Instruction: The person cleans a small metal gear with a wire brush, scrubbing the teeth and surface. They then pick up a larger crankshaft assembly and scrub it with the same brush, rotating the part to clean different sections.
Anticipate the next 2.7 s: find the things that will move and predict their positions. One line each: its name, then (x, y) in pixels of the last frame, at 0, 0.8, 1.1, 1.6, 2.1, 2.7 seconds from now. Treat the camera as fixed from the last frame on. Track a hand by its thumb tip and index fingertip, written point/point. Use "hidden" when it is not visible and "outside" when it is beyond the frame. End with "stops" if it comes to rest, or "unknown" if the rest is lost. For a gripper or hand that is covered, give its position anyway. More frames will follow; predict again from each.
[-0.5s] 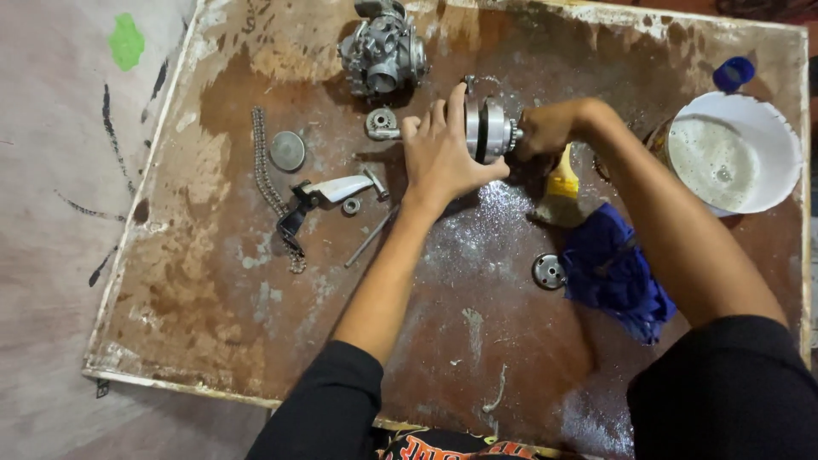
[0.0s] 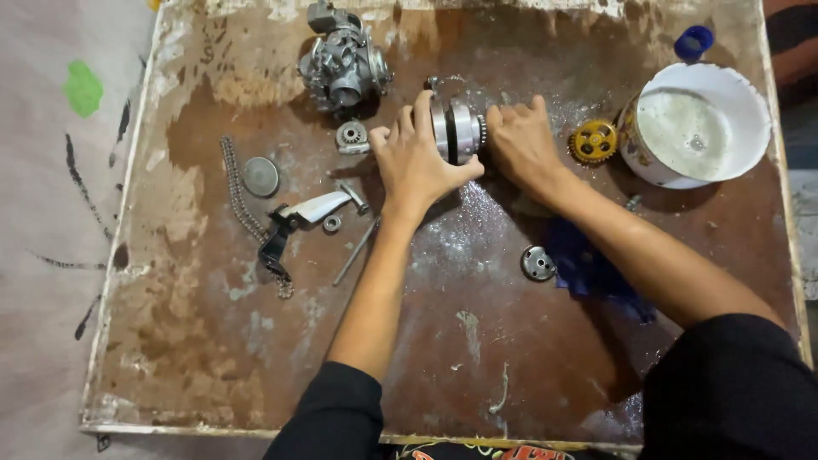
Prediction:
small dark wire brush: hidden hidden hidden (547, 102) (525, 135) (502, 83)
right hand: (499, 128)/(503, 127) (489, 146)/(502, 139) (490, 151)/(502, 139) (545, 110)/(546, 104) (517, 144)/(511, 126) (524, 83)/(498, 61)

